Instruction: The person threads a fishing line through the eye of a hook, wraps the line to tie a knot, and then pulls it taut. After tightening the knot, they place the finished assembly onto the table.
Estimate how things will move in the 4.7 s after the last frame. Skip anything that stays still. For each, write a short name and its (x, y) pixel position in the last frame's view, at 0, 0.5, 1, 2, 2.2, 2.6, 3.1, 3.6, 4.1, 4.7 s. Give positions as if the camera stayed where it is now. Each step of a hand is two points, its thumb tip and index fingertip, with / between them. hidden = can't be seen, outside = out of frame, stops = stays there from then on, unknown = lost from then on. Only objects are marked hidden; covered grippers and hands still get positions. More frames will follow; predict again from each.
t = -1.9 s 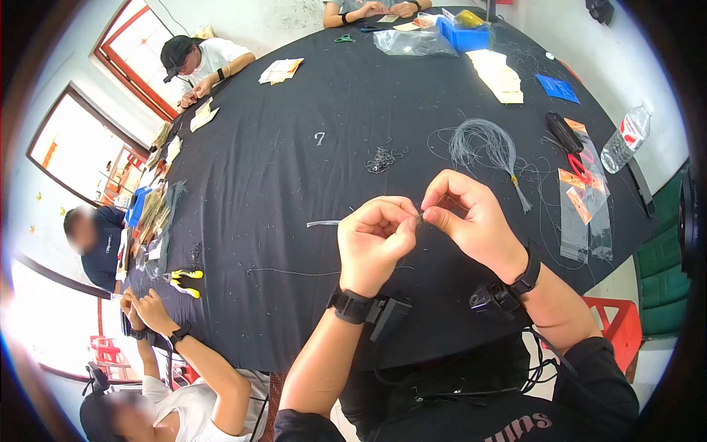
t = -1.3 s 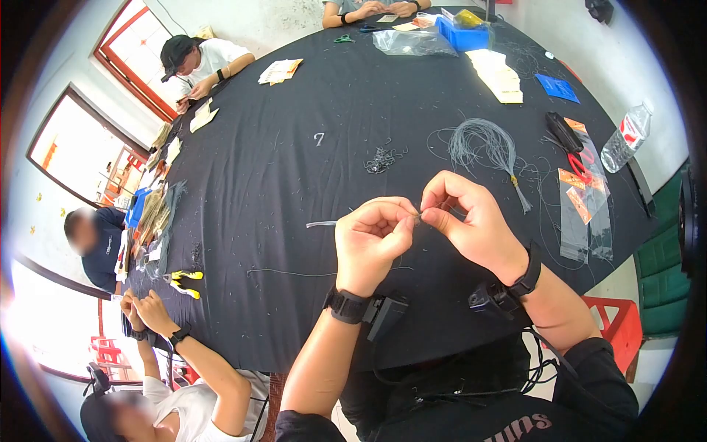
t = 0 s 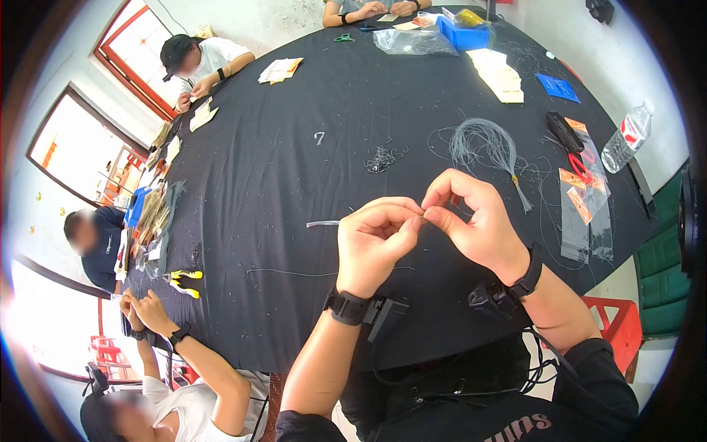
thin gray fishing line: (423, 215) (427, 215) (441, 196) (462, 183) (464, 183) (464, 184) (462, 180) (427, 212) (427, 215) (427, 219)
left hand: (417, 220)/(418, 220) (415, 221)/(414, 222) (405, 217)/(405, 223) (400, 215)/(400, 223) (403, 216)/(403, 224) (404, 217)/(404, 225) (400, 215)/(400, 224) (410, 220)/(409, 220) (413, 222)/(414, 220) (416, 223)/(409, 211)
right hand: (427, 212)/(436, 208) (436, 204)/(444, 205) (480, 156)/(478, 169) (558, 113)/(550, 114) (559, 112)/(553, 115) (555, 112)/(554, 114) (553, 111)/(546, 110) (454, 188)/(442, 180) (431, 214)/(435, 214) (430, 218)/(438, 218)

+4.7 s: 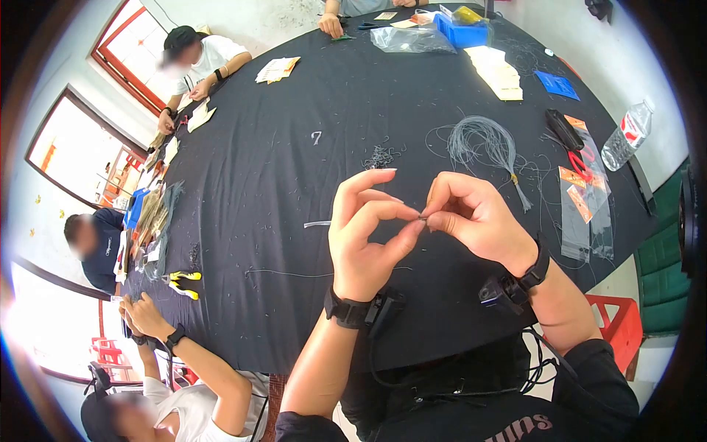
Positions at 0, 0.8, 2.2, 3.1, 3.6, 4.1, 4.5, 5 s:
left hand: (413, 223)/(405, 211) (417, 218)/(408, 224) (416, 218)/(411, 225) (407, 211)/(413, 207) (401, 210)/(411, 212) (382, 203)/(395, 205) (388, 207)/(401, 210) (393, 208)/(403, 212)
right hand: (427, 218)/(435, 218) (425, 229)/(431, 228) (429, 226)/(430, 232) (432, 217)/(427, 222) (434, 219)/(431, 210) (601, 84)/(592, 75) (621, 140)/(616, 143) (533, 174)/(532, 165)

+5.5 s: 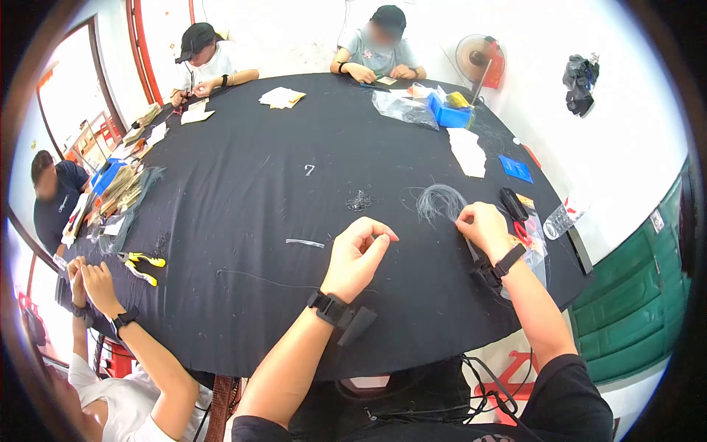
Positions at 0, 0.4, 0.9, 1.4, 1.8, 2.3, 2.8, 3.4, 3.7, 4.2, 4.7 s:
thin gray fishing line strand: hidden hidden hidden (458, 189) (452, 212) (427, 326) (387, 352) (393, 303) (403, 308) (383, 301) (381, 300)
left hand: (386, 238)/(390, 241) (415, 249)/(420, 240) (450, 214)/(453, 209) (448, 160)/(444, 157) (450, 199)/(444, 198) (392, 337)/(389, 338) (390, 328)/(387, 324) (383, 256)/(391, 254) (379, 230)/(387, 235) (353, 218)/(360, 220) (367, 225)/(374, 228)
right hand: (461, 223)/(464, 222) (469, 222)/(470, 221) (474, 222)/(475, 220) (470, 230)/(472, 230) (467, 219)/(456, 203) (478, 308)/(472, 315) (427, 308)/(402, 316) (394, 278)/(387, 283) (391, 263)/(383, 267) (372, 191)/(371, 186) (362, 193)/(366, 191)

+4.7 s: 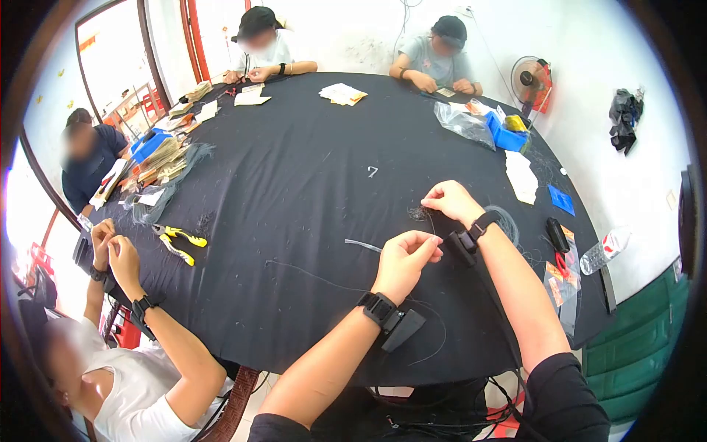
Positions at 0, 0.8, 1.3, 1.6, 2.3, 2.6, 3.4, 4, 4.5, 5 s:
thin gray fishing line strand: (436, 314) (436, 314) (441, 315) (441, 315) (447, 325) (460, 321) (450, 320) (456, 324) (474, 339) (439, 399)
small dark fishing hook: hidden (438, 216) (454, 247) (452, 247) (466, 266) (493, 322) (453, 264) hidden hidden hidden
left hand: (436, 238)/(440, 241) (427, 233)/(430, 232) (447, 252)/(447, 249) (447, 252)/(445, 250) (459, 268)/(462, 267) (465, 277)/(473, 278) (454, 265)/(454, 264) (456, 268)/(455, 274) (505, 411)/(503, 406) (425, 427)/(419, 432)
right hand: (424, 204)/(427, 202) (445, 213)/(441, 198) (460, 244)/(459, 229) (459, 244)/(458, 227) (474, 268)/(472, 265) (499, 325)/(499, 319) (455, 266)/(452, 262) (510, 255)/(513, 238) (548, 232)/(541, 227) (550, 219)/(543, 211)

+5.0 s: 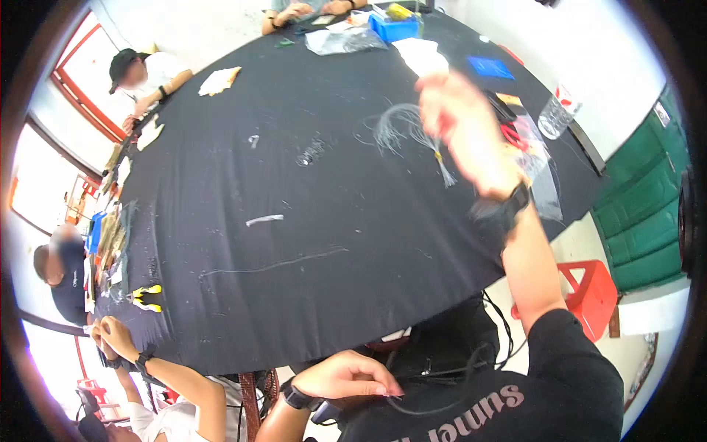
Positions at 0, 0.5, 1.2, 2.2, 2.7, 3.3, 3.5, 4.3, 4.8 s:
thin gray fishing line strand: (395, 354) (345, 201) (329, 198) (321, 297) (324, 292) stops
small dark fishing hook: hidden (347, 198) (330, 200) (343, 205) (342, 209) (342, 207) (341, 207) (340, 206) (335, 202)
left hand: (387, 391)/(386, 395) (336, 202)/(348, 207) (320, 206)/(333, 210) (330, 209)/(341, 210) (338, 213)/(343, 210) (334, 211)/(339, 210) (334, 212)/(341, 210) (327, 211)/(336, 210) (324, 209)/(331, 209)
right hand: (430, 92)/(419, 87) (360, 186)/(352, 183) (354, 162)/(348, 150) (347, 199)/(348, 196) (345, 211)/(342, 204) (344, 210)/(344, 199) (345, 207)/(344, 203) (347, 204)/(343, 196) (344, 203)/(341, 195)

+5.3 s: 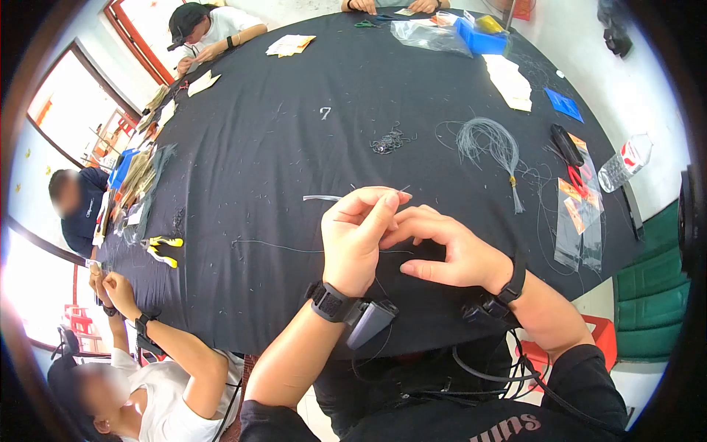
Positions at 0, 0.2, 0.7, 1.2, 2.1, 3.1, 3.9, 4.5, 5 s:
thin gray fishing line strand: (382, 287) (383, 287) (385, 287) (404, 208) (447, 187) (440, 223) (437, 252) (445, 253) (444, 253)
small dark fishing hook: (402, 192) (405, 192) (410, 194) (372, 180) (424, 226) (419, 223) (428, 231) stops
left hand: (389, 196)/(397, 200) (392, 195)/(399, 202) (396, 201)/(404, 202) (364, 186)/(372, 186) (411, 230)/(409, 224) (406, 230)/(401, 226) (418, 239)/(419, 231) stops
right hand: (406, 273)/(389, 248) (403, 276)/(381, 243) (406, 266)/(385, 230) (438, 246)/(431, 233) (479, 213)/(486, 233) (470, 233)/(484, 247) (437, 234)/(441, 229) (444, 237)/(449, 236) (445, 236)/(451, 235)

